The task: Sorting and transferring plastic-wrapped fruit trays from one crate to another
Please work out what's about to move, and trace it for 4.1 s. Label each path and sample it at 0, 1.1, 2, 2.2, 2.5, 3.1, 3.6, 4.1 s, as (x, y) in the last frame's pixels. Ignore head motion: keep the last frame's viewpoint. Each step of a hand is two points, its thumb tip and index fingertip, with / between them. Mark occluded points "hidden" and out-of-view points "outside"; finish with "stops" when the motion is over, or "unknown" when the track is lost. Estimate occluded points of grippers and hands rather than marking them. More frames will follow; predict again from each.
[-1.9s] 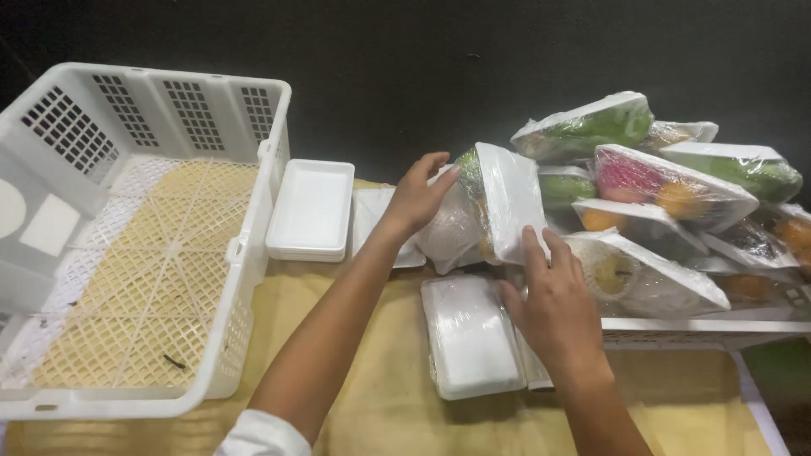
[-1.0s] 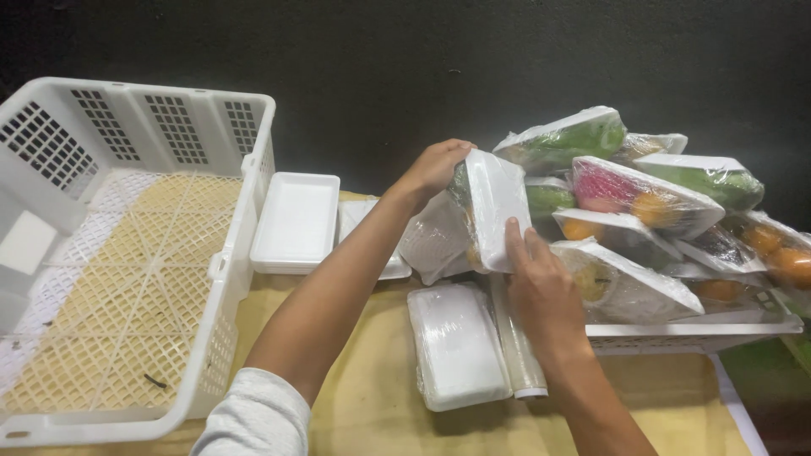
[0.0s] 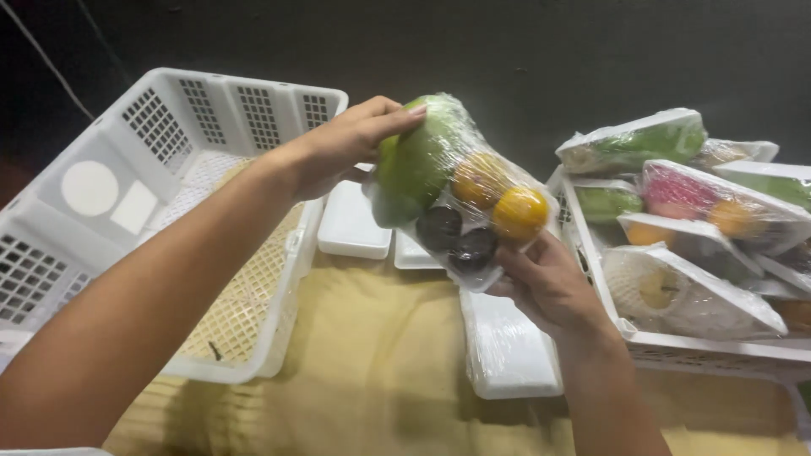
wrapped tray with green mango, oranges and dark fruit: (456, 193) (124, 276) (204, 304) (211, 305) stops
left hand: (428, 112)/(419, 126) (89, 210)/(116, 232) (187, 247)/(179, 277) (184, 249)/(174, 272) (187, 248)/(172, 269) (197, 241)/(182, 254) (259, 245)/(252, 185) (465, 324)/(463, 282)
right hand: (501, 250)/(489, 219) (156, 278)/(199, 244) (235, 310)/(255, 284) (256, 304)/(262, 284) (260, 304)/(263, 285) (213, 264)/(202, 240) (335, 248)/(338, 217) (509, 268)/(536, 246)

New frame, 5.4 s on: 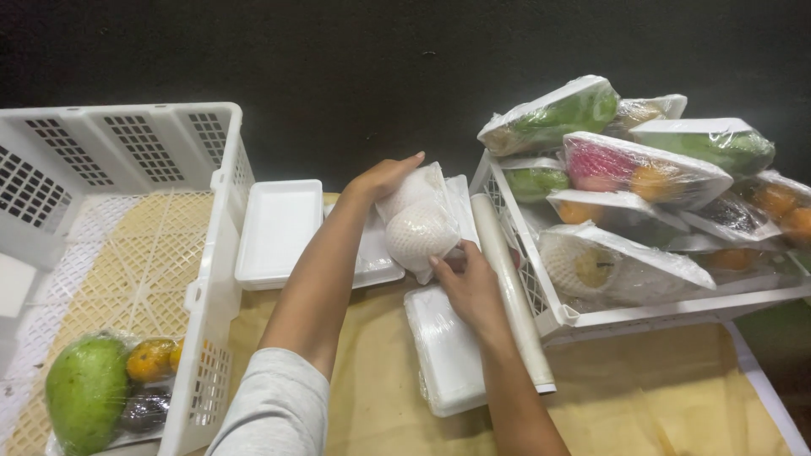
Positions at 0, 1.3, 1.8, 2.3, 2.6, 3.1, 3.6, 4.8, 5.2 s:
wrapped tray of white foam-netted fruit: (419, 222) (451, 192) (322, 237) (18, 244) (13, 261) (97, 279) (119, 294) (129, 298) (129, 298)
left hand: (428, 155)/(416, 174) (455, 97)/(433, 118) (287, 174)/(286, 186) outside outside (43, 225)/(62, 250) (73, 241)/(81, 269) (77, 243)/(78, 263) (104, 174)/(91, 163)
right hand: (428, 258)/(448, 243) (513, 233)/(493, 222) (374, 264)/(367, 248) outside/(133, 187) outside/(111, 207) (8, 247)/(144, 236) (84, 244)/(164, 256) (54, 244)/(71, 218) (268, 241)/(273, 214)

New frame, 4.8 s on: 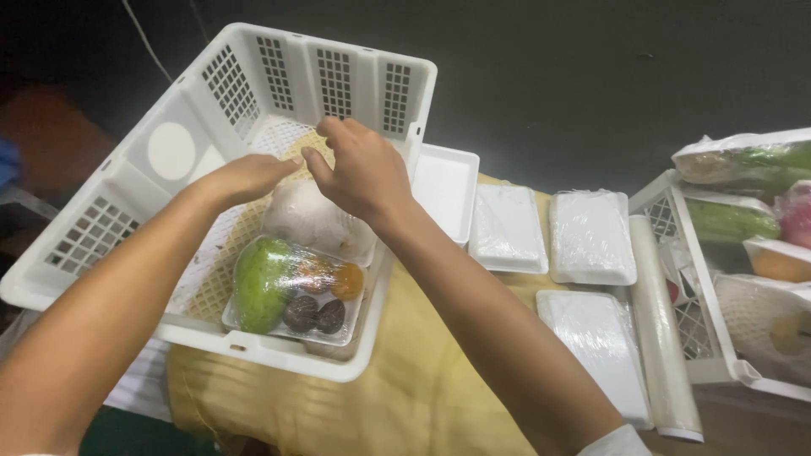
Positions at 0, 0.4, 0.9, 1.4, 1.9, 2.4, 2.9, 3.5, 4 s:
small wrapped tray with one orange and green fruits: (508, 228) (508, 228) (522, 233) (537, 235) (600, 218) (691, 213) (578, 238) (396, 169) (295, 117)
left hand: (303, 159)/(283, 175) (379, 106)/(353, 92) (548, 181)/(537, 164) (545, 185)/(520, 193) (639, 143)/(568, 154) (663, 129)/(623, 149) (552, 207)/(518, 179) (345, 137)/(337, 124) (262, 86)/(251, 95)
right hand: (310, 156)/(321, 137) (485, 206)/(495, 182) (521, 286)/(513, 237) (563, 288)/(548, 236) (605, 273)/(616, 215) (728, 272)/(704, 224) (631, 261)/(592, 237) (451, 180)/(483, 142) (327, 107)/(366, 96)

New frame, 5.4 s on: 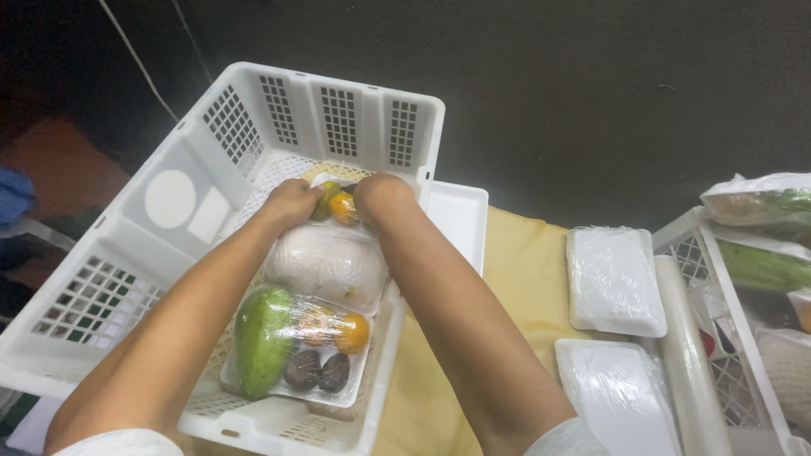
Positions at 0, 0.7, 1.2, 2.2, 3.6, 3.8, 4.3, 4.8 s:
small wrapped tray with one orange and green fruits: (342, 203) (342, 202) (344, 202) (357, 213) stops
large wrapped tray with starfruit, orange and dark fruit: (617, 399) (617, 399) (617, 399) (617, 399) (631, 432) (634, 444) (678, 438) (597, 381)
left hand: (330, 188)/(314, 193) (325, 189)/(317, 183) (320, 193)/(309, 184) (405, 112)/(385, 102) (635, 359)/(635, 369) (649, 364)/(635, 382) (668, 374)/(639, 387) (604, 388)/(589, 331)
right hand: (369, 216)/(370, 210) (374, 200)/(367, 201) (369, 206)/(362, 200) (550, 156)/(556, 128) outside outside outside (757, 432)/(680, 359)

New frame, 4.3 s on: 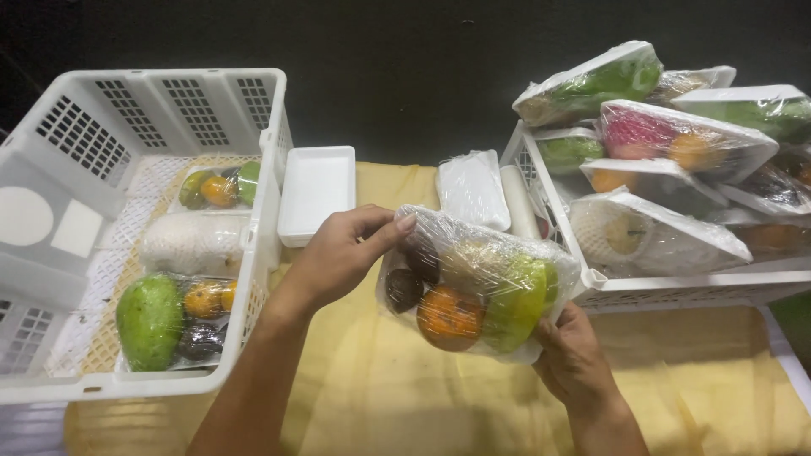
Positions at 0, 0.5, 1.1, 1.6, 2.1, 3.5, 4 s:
large wrapped tray with starfruit, orange and dark fruit: (475, 285) (394, 253) (103, 195) (49, 252) (62, 284) (66, 302) (70, 305)
left hand: (410, 221)/(414, 245) (330, 230)/(344, 203) outside outside (28, 247)/outside (33, 299)/outside (57, 313)/(27, 303)
right hand: (539, 322)/(509, 288) (477, 245)/(438, 215) (102, 173)/(164, 136) (30, 197)/(85, 171) (44, 220)/(92, 214) (63, 241)/(85, 250) (70, 251)/(94, 254)

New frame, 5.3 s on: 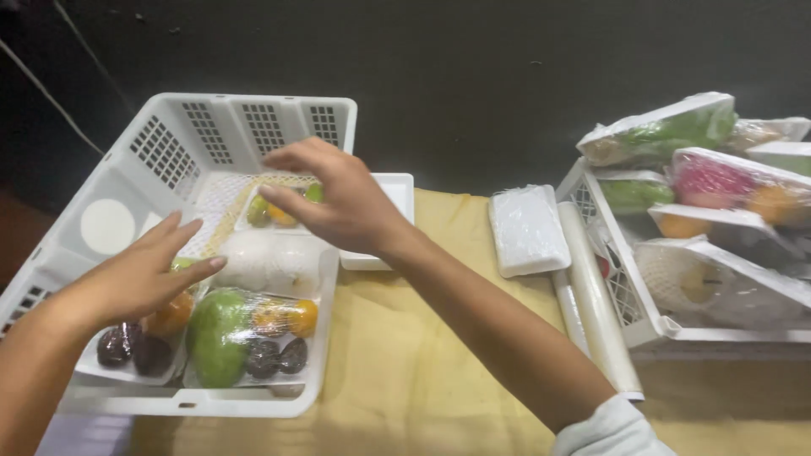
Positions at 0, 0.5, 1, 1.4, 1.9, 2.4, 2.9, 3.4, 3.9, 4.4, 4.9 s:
wrapped tray with two oranges, kiwi and starfruit: (528, 231) (528, 231) (532, 234) (536, 238) (504, 226) (514, 247) (492, 300) (492, 329) (496, 304) (503, 328) (478, 318)
left hand: (221, 262)/(196, 219) (516, 194)/(492, 165) (553, 189)/(526, 177) (577, 183)/(546, 189) (500, 165)/(484, 170) (443, 224)/(464, 204) (430, 275)/(455, 265) (433, 294)/(476, 286) (422, 314)/(459, 287) (480, 316)/(488, 295) (454, 309)/(482, 297)
right hand: (263, 191)/(262, 167) (554, 274)/(543, 272) (561, 284)/(524, 284) (558, 274)/(529, 275) (536, 271)/(521, 262) (586, 291)/(596, 262) (578, 314)/(556, 287) (572, 308)/(525, 303) (567, 309)/(526, 278) (559, 306)/(524, 296) (525, 317)/(509, 322)

